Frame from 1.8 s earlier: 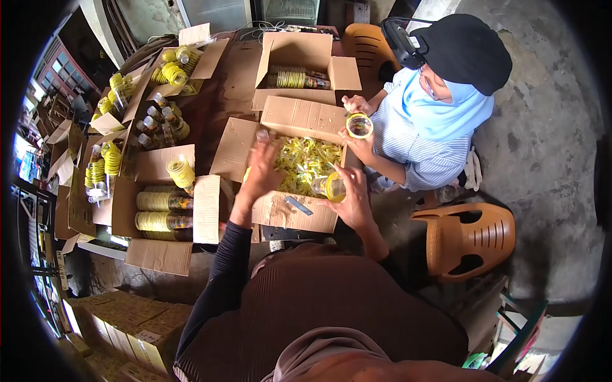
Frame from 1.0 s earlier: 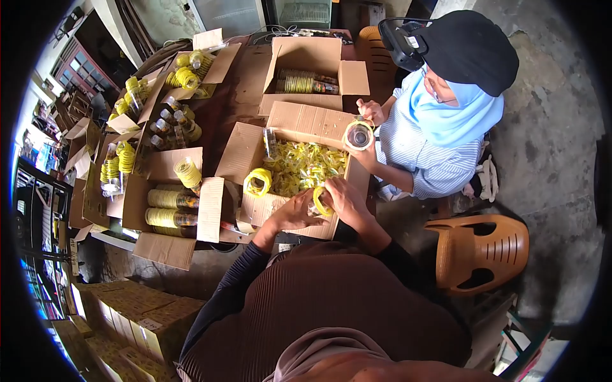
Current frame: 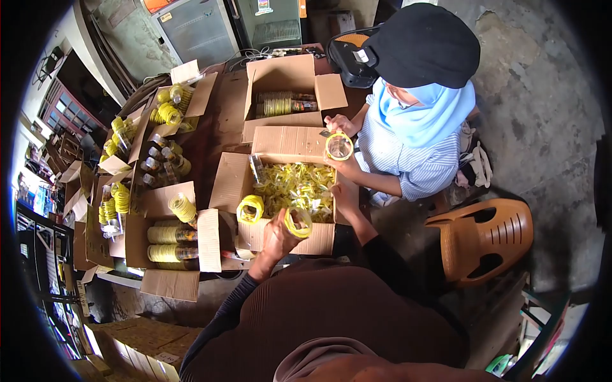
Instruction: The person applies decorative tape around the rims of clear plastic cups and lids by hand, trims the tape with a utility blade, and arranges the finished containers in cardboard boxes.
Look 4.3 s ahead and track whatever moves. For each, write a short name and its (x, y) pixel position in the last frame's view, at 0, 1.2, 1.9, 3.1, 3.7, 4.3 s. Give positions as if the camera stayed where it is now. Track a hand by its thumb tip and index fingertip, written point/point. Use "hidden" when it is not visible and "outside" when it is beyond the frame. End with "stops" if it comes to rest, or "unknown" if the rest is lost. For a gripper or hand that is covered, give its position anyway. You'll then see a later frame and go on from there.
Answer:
clear plastic cup with yellow rim: (296, 223) (322, 231) (329, 228) (311, 224) (324, 221) (317, 218)
left hand: (307, 229)/(292, 211) (331, 243)/(328, 226) (338, 231)/(325, 222) (320, 236)/(308, 209) (326, 236)/(325, 225) (327, 229)/(315, 212)
right hand: (333, 182)/(334, 188) (323, 221)/(322, 214) (323, 218)/(325, 216) (311, 210)/(312, 204) (319, 207)/(319, 206) (309, 204)/(312, 203)

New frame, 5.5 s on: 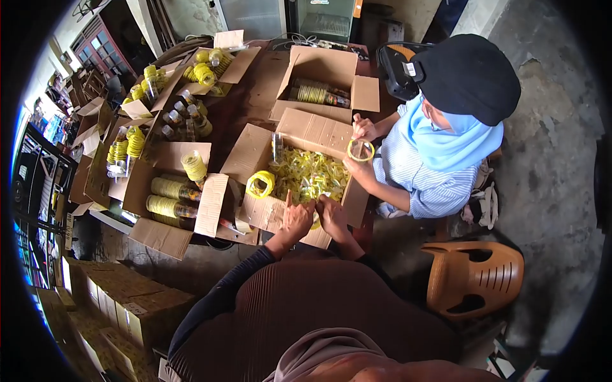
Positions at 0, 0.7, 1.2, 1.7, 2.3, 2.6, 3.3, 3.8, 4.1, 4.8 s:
clear plastic cup with yellow rim: (313, 216) (297, 203) (309, 212) (313, 225) (337, 236) (337, 243) (308, 233) (287, 234) (284, 232) (272, 215)
left hand: (310, 207)/(310, 204) (293, 193)/(295, 186) (309, 208)/(309, 193) (312, 215)/(309, 213) (339, 235)/(336, 221) (339, 257)/(342, 228) (310, 252)/(306, 220) (284, 246)/(294, 229) (284, 243)/(290, 220) (278, 226)/(270, 198)
right hand: (318, 202)/(321, 203) (319, 195)/(327, 190) (312, 206)/(313, 195) (317, 216)/(321, 210) (341, 227)/(344, 222) (342, 233)/(344, 227) (312, 225)/(317, 222) (290, 228)/(291, 215) (288, 222)/(291, 218) (336, 189)/(332, 189)

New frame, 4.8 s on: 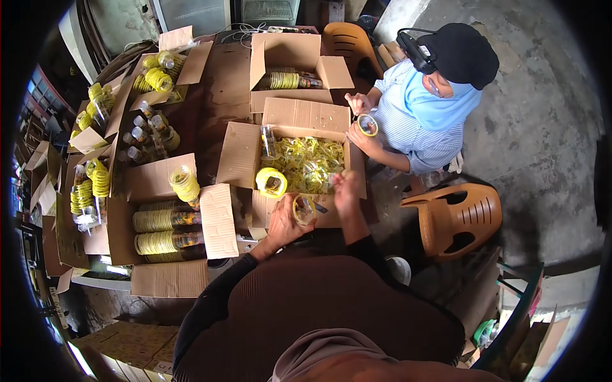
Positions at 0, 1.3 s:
left hand: (312, 218)/(298, 192) (317, 220)/(315, 199)
right hand: (349, 167)/(344, 168) (311, 196)/(317, 190)

